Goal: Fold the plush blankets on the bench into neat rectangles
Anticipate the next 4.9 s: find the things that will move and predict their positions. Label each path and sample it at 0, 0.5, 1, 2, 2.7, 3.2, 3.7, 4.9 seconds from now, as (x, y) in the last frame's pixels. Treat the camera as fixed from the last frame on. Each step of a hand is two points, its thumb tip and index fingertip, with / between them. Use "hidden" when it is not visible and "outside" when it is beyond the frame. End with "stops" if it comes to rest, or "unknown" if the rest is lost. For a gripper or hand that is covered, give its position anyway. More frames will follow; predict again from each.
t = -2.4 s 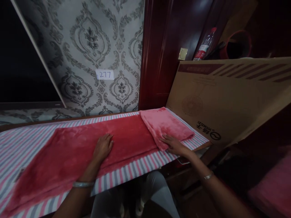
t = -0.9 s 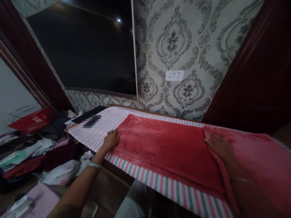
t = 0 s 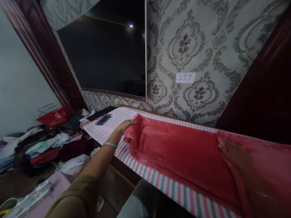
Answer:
pink-red plush blanket: (202, 157) (220, 162) (216, 162) (220, 162) (228, 164) (224, 163) (221, 160) (224, 160)
left hand: (138, 123)/(139, 124) (176, 156)/(179, 145) (179, 146)/(185, 138) (160, 135)/(158, 131) (163, 138)/(162, 133) (164, 141)/(163, 134) (164, 141)/(162, 133) (165, 144)/(167, 137)

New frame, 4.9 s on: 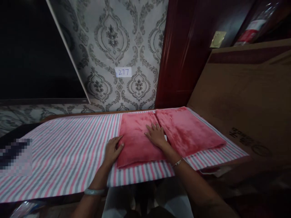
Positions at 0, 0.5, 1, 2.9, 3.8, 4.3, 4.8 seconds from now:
pink-red plush blanket: (162, 131) (162, 131) (162, 131) (146, 134) stops
right hand: (145, 132)/(146, 124) (152, 136)/(152, 129) (152, 145)/(152, 137) (106, 165)/(104, 150) (145, 152)/(144, 143) (146, 147)/(142, 141) (147, 151)/(143, 143)

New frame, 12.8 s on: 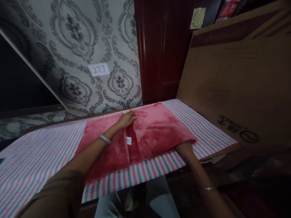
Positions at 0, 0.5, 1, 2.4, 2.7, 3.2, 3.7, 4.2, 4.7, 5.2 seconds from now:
left hand: (135, 118)/(137, 113) (147, 131)/(149, 124) (156, 140)/(155, 127) (136, 119)/(135, 113) (137, 119)/(136, 113) (137, 120)/(136, 115) (127, 114)/(129, 111) (120, 117)/(120, 117) (119, 116)/(118, 115) (123, 131)/(123, 124)
right hand: (174, 142)/(171, 135) (159, 144)/(160, 139) (159, 147)/(157, 151) (167, 123)/(168, 118) (151, 112)/(152, 107) (157, 110)/(158, 108) (148, 119)/(149, 114) (118, 163)/(114, 149) (118, 162)/(115, 149) (119, 163)/(116, 151)

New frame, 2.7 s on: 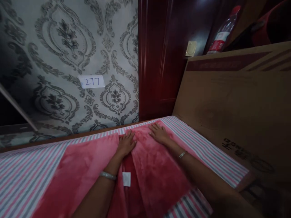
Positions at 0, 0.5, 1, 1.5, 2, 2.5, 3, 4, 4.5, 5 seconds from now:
pink-red plush blanket: (129, 170) (129, 170) (131, 169) (132, 166) (131, 164) stops
left hand: (135, 141)/(134, 133) (136, 142)/(134, 135) (124, 136)/(126, 131) (114, 138)/(113, 138) (113, 137)/(111, 136) (118, 159)/(118, 148) (82, 180)/(79, 171) outside/(34, 216) outside outside
right hand: (152, 132)/(151, 126) (157, 130)/(157, 126) (150, 142)/(150, 135) outside/(105, 197) outside/(106, 196) outside/(108, 200) outside outside/(83, 196) (72, 193)/(76, 174) (70, 166)/(72, 156)

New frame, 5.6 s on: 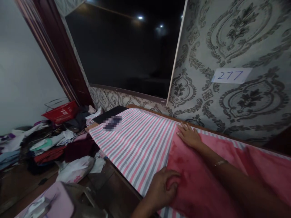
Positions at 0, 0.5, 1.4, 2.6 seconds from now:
pink-red plush blanket: (250, 173) (250, 173) (272, 200) (278, 207)
left hand: (175, 186)/(181, 177) (173, 183)/(180, 175) (181, 180)/(177, 164) (192, 179)/(193, 173)
right hand: (178, 134)/(177, 127) (189, 136)/(187, 130) outside/(251, 192) (221, 199)/(220, 185)

